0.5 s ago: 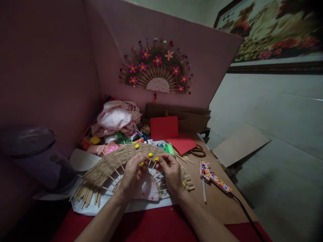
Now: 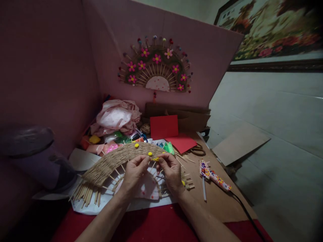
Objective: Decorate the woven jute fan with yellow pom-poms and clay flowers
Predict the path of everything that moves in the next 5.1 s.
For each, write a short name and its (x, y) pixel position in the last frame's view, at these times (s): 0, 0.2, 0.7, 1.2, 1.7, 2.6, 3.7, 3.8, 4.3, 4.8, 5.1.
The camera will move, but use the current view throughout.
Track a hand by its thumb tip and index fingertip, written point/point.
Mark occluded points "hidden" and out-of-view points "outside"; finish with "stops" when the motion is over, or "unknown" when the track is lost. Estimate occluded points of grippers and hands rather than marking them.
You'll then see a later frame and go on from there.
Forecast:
small yellow clay piece: (155, 159) (154, 162) (153, 162) stops
left hand: (151, 157)/(151, 162) (154, 161)/(151, 163) (154, 160)/(151, 166) (151, 158)/(149, 170) stops
right hand: (159, 157)/(158, 158) (156, 160)/(155, 161) (154, 163)/(152, 159) (154, 164)/(152, 162) (152, 165)/(151, 162) (153, 165)/(152, 164) stops

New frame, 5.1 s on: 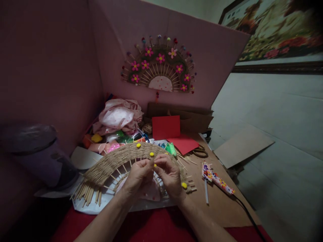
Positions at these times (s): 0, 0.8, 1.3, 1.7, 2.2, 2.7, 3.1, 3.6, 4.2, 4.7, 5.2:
left hand: (154, 159)/(151, 170) (154, 158)/(149, 171) (153, 159)/(150, 171) (154, 160)/(151, 170) (154, 159)/(156, 164) (156, 162)/(153, 169) (153, 158)/(151, 169) (154, 159)/(152, 168) (155, 159)/(150, 165) (160, 169)/(160, 171) (150, 162)/(150, 165)
right hand: (154, 166)/(154, 165) (155, 165)/(154, 164) (154, 166)/(153, 163) (154, 167)/(153, 161) (156, 164)/(155, 162) (155, 165)/(154, 162) (154, 166)/(153, 163) (155, 167)/(154, 167) (218, 160)/(211, 155) (219, 183)/(212, 172) unknown

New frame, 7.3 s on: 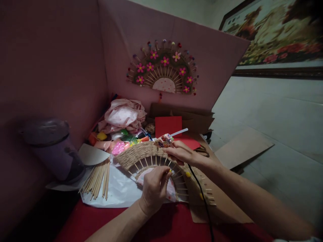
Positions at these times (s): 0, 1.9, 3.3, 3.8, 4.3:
floral patterned hot glue gun: (166, 143) (158, 148) (162, 145) (197, 142) (213, 167)
small yellow clay piece: (170, 173) (176, 179) hidden hidden (172, 173)
left hand: (169, 174)/(173, 172) (173, 181)/(178, 180) (175, 183)/(178, 181) (175, 181)/(178, 179) (171, 175)/(174, 172)
right hand: (165, 150)/(169, 153) (159, 156)/(165, 160) (165, 152)/(164, 154) (196, 149)/(196, 153) (217, 175)/(210, 165)

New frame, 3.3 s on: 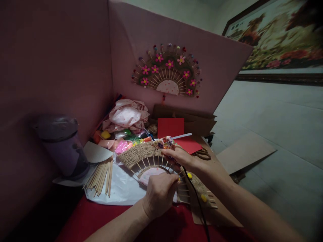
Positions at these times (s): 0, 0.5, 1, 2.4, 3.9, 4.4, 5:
floral patterned hot glue gun: (166, 145) (199, 144) (214, 169) (218, 177) stops
small yellow clay piece: hidden hidden (175, 173) (154, 154) (154, 149) (153, 151) (152, 150)
left hand: (177, 182)/(181, 181) (177, 181)/(180, 179) (174, 174)/(176, 171) (155, 152)/(152, 154) (140, 142)/(145, 142) (149, 142)/(155, 138) (151, 140)/(154, 138)
right hand: (168, 152)/(167, 154) (198, 151)/(198, 154) (218, 178)/(212, 167) (157, 157)/(156, 154) (156, 147)/(155, 148) (154, 151)/(154, 150) (153, 151)/(152, 150)

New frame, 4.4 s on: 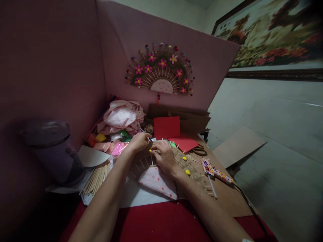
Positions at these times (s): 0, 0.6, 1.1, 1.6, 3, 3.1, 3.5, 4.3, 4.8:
left hand: (146, 142)/(152, 138) (149, 140)/(151, 137) (149, 139)/(151, 137) (149, 139)/(151, 137) (149, 140)/(151, 137) (149, 140)/(151, 137) (149, 140)/(151, 137) (147, 140)/(151, 137) (142, 126)/(142, 125)
right hand: (152, 150)/(151, 150) (150, 151)/(150, 150) (148, 152)/(149, 151) (155, 156)/(147, 151) (156, 154)/(147, 152) (156, 154)/(147, 152) (154, 154)/(147, 152) (148, 152)/(147, 151) (168, 145)/(166, 144)

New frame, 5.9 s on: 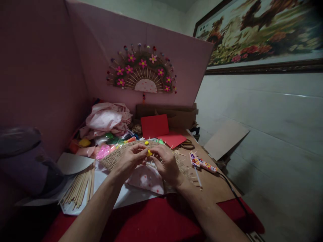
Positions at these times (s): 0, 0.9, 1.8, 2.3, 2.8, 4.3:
small yellow clay piece: (149, 153) (148, 156) (154, 158) stops
left hand: (149, 152)/(149, 151) (153, 157)/(148, 155) (154, 152)/(150, 160) (153, 154)/(148, 163) (153, 155)/(152, 166) (152, 156)/(148, 165)
right hand: (151, 156)/(148, 153) (153, 159)/(151, 160) (154, 157)/(156, 159) (154, 160)/(152, 159) (152, 160)/(153, 159) (152, 160)/(150, 158)

